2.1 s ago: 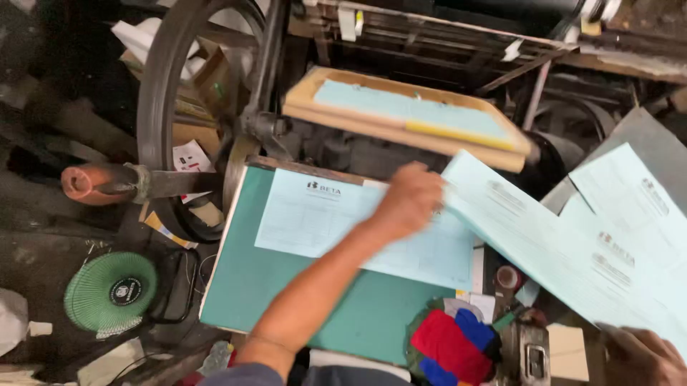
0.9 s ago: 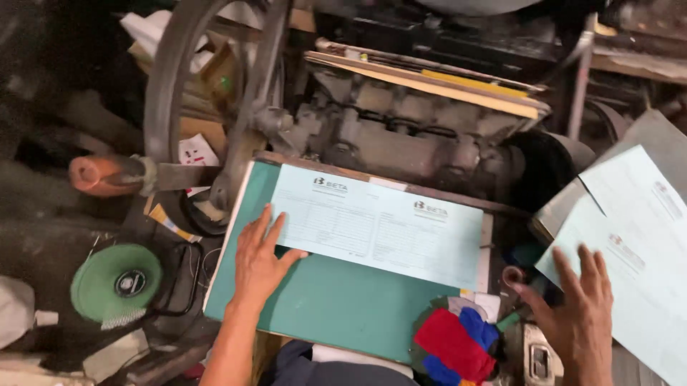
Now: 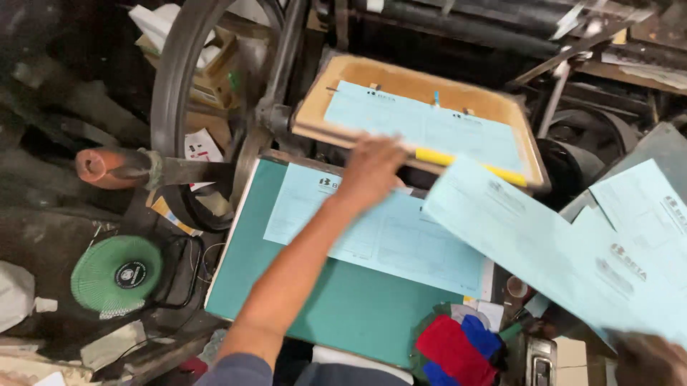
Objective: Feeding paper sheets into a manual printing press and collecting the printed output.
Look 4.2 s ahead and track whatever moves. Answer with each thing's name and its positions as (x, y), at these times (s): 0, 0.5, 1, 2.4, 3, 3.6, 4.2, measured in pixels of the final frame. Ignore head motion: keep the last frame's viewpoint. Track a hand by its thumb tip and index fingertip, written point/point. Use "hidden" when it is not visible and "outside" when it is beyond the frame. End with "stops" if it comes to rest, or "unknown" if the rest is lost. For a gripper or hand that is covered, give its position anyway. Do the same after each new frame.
light blue printed form: (424, 129) (385, 205) (381, 209) (372, 244) hidden hidden hidden
light blue printed form: (547, 252) (425, 118) hidden (395, 190) (362, 221) (381, 239) (381, 239)
light blue printed form: hidden hidden hidden (475, 156) hidden hidden (393, 134)
light blue printed form: hidden hidden hidden hidden (605, 281) (674, 356) (511, 206)
left hand: (401, 184)/(407, 150) (286, 223)/(305, 206) (305, 239)/(286, 202) (299, 176)/(317, 165) (289, 256)/(267, 212) (498, 310)/(532, 268) (361, 171)/(354, 132)
right hand: (611, 348)/(607, 332) (498, 151)/(497, 146) (500, 215)/(505, 193) (550, 213)/(543, 209) (482, 196)/(486, 181) (570, 322)/(596, 309) (584, 278)/(572, 278)

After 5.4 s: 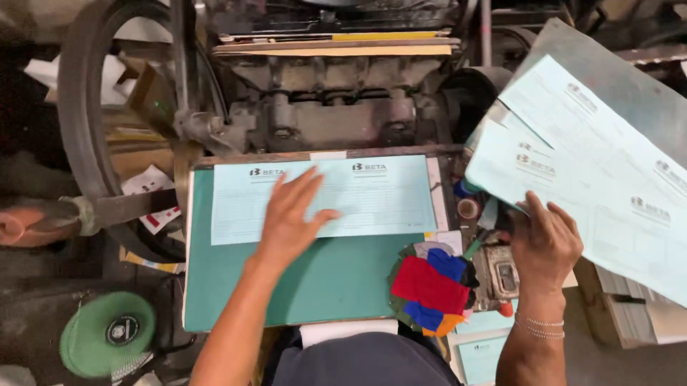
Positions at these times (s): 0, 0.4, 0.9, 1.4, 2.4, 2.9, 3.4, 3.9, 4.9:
light blue printed form: hidden hidden (334, 130) (310, 204) (319, 197) (319, 197) hidden hidden hidden
light blue printed form: (585, 209) (571, 198) (411, 115) (329, 99) (334, 129) (337, 147) (324, 206) (324, 199) (324, 199)
light blue printed form: hidden hidden hidden hidden (488, 180) (384, 111) (325, 98) (329, 97) (337, 95)
light blue printed form: hidden hidden hidden hidden hidden hidden hidden (587, 191) (410, 132)
left hand: (337, 216)/(320, 178) (472, 189)/(473, 185) (261, 151)/(275, 141) (252, 252)/(215, 218) (349, 165)/(352, 156) (263, 160)/(263, 146) (256, 253)/(231, 226) (269, 231)/(248, 208) (291, 147)/(295, 118)
right hand: (526, 213)/(529, 196) (543, 227)/(534, 212) (480, 142)/(476, 140) (391, 111)/(386, 100) (549, 247)/(535, 245) (456, 136)/(451, 129) (391, 109)/(389, 94) (561, 158)/(597, 142) (510, 182)/(502, 174)

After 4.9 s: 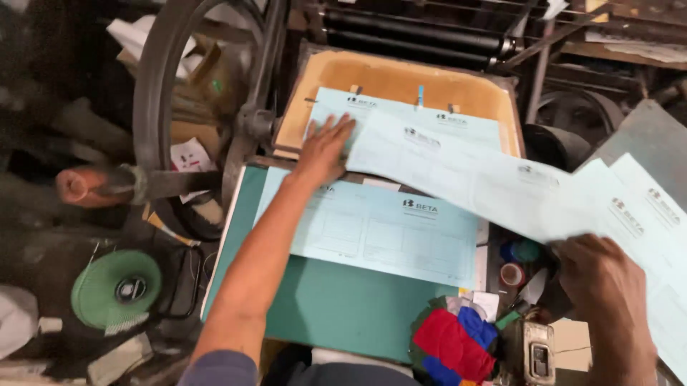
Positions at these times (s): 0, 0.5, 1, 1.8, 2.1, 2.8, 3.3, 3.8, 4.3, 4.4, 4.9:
light blue printed form: (406, 120) (372, 243) (363, 231) (369, 239) (369, 239) hidden hidden hidden hidden hidden hidden
light blue printed form: (472, 177) (399, 123) (402, 125) (407, 129) (397, 169) (365, 212) (351, 236) (351, 236) hidden hidden hidden
light blue printed form: hidden hidden (633, 280) (516, 232) (455, 148) hidden hidden (400, 125) (367, 220) (365, 235) (363, 244)
light blue printed form: hidden hidden hidden hidden hidden hidden (586, 247) (519, 235) (411, 126) (403, 115) (403, 120)
left hand: (343, 158)/(355, 130) (272, 248)/(281, 231) (291, 259)/(266, 223) (382, 182)/(382, 160) (313, 171)/(323, 161) (295, 249)/(271, 206) (332, 229)/(315, 190) (366, 169)/(362, 136) (269, 236)/(287, 220) (273, 251)/(283, 236) (292, 271)/(262, 230)
right hand: (566, 257)/(558, 246) (475, 150)/(471, 141) (562, 283)/(585, 269) (580, 300)/(573, 293) (511, 181)/(506, 176) (494, 200)/(502, 183) (560, 271)/(563, 262) (573, 309)/(573, 309) (478, 156)/(475, 150) (468, 145)/(465, 139) (538, 277)/(593, 255)

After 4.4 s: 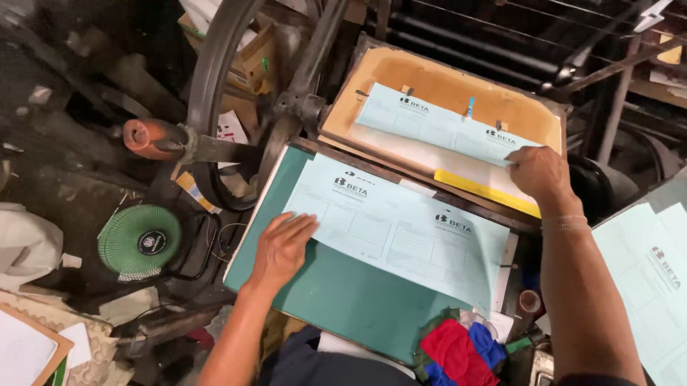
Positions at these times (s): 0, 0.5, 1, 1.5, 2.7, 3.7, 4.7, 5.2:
light blue printed form: (449, 127) (449, 132) (449, 137) (449, 144) (384, 224) (406, 233) hidden hidden
light blue printed form: hidden (649, 320) (627, 322) (538, 245) hidden (434, 159) (398, 224) (417, 229)
light blue printed form: hidden hidden hidden hidden (677, 340) (518, 183) hidden hidden
light blue printed form: hidden hidden hidden hidden hidden hidden (668, 324) (612, 303)
left hand: (302, 234)/(314, 222) (316, 257)/(295, 211) (484, 286)/(512, 263) (398, 167)/(397, 128) (316, 243)/(297, 195) (374, 159)/(380, 142) (324, 239)/(300, 196) (506, 269)/(524, 253)
right hand: (510, 167)/(508, 161) (562, 311)/(627, 299) (562, 308)/(557, 300) (590, 334)/(587, 328) (603, 322)/(624, 311) (583, 257)/(583, 257) (596, 315)/(621, 307) (556, 300)/(550, 287)

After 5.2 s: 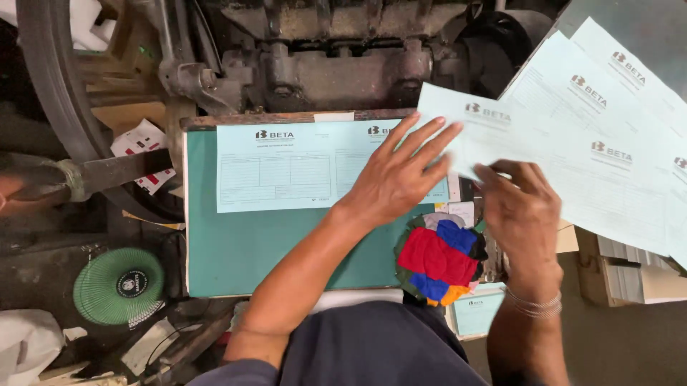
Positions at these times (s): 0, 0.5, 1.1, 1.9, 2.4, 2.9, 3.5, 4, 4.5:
light blue printed form: hidden (342, 106) (334, 184) (319, 193) (319, 193) hidden hidden hidden hidden
light blue printed form: (542, 161) (421, 86) (348, 67) (346, 73) (344, 77) (351, 191) (330, 172) (293, 174) (293, 174)
light blue printed form: hidden hidden hidden (566, 201) (429, 124) (343, 65) hidden hidden (340, 73)
light blue printed form: hidden hidden hidden hidden hidden hidden (552, 130) (513, 164) (429, 118)
left hand: (435, 172)/(443, 149) (280, 122)/(283, 107) (276, 235)/(237, 195) (426, 214)/(442, 183) (307, 128)/(290, 90) (256, 224)/(252, 199) (260, 216)/(218, 178) (426, 179)/(440, 161) (273, 126)/(280, 103)
right hand: (496, 180)/(486, 171) (503, 133)/(504, 129) (408, 99)/(398, 74) (505, 194)/(499, 183) (537, 184)/(533, 175) (430, 76)/(426, 73) (562, 193)/(568, 176) (490, 202)/(481, 191) (518, 162)/(516, 164)

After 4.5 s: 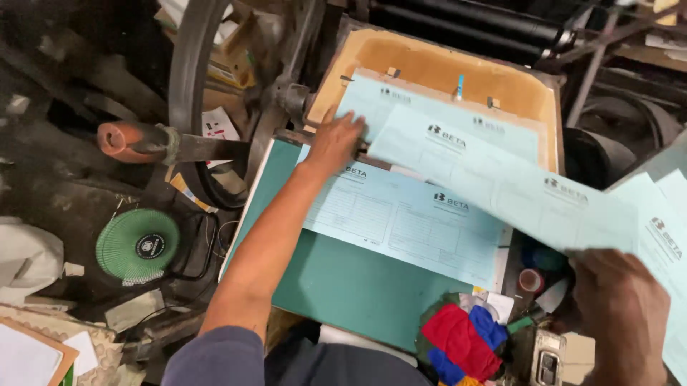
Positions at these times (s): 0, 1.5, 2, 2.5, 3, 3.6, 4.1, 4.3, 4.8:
light blue printed form: (435, 116) (395, 233) (395, 233) hidden hidden hidden hidden hidden hidden
light blue printed form: (499, 184) hidden (439, 123) (390, 235) (386, 221) (401, 232) (401, 232) hidden hidden
light blue printed form: hidden (603, 310) (501, 187) (433, 113) hidden hidden (426, 173) (399, 204) (387, 222)
light blue printed form: hidden hidden hidden hidden (686, 317) (602, 276) (497, 157) (447, 122) (447, 92)
left hand: (347, 139)/(362, 121) (486, 274)/(518, 261) (361, 154)/(367, 130) (312, 247)/(292, 201) (308, 243)/(285, 204) (496, 244)/(503, 241) (341, 151)/(355, 147) (298, 205)/(317, 194) (312, 251)/(294, 202)
right hand: (583, 262)/(580, 263) (542, 319)/(537, 292) (574, 253)/(573, 247) (493, 151)/(491, 144) (586, 312)/(633, 304) (601, 333)/(591, 320) (570, 219)/(571, 223) (529, 163)/(526, 157) (508, 223)/(518, 204)

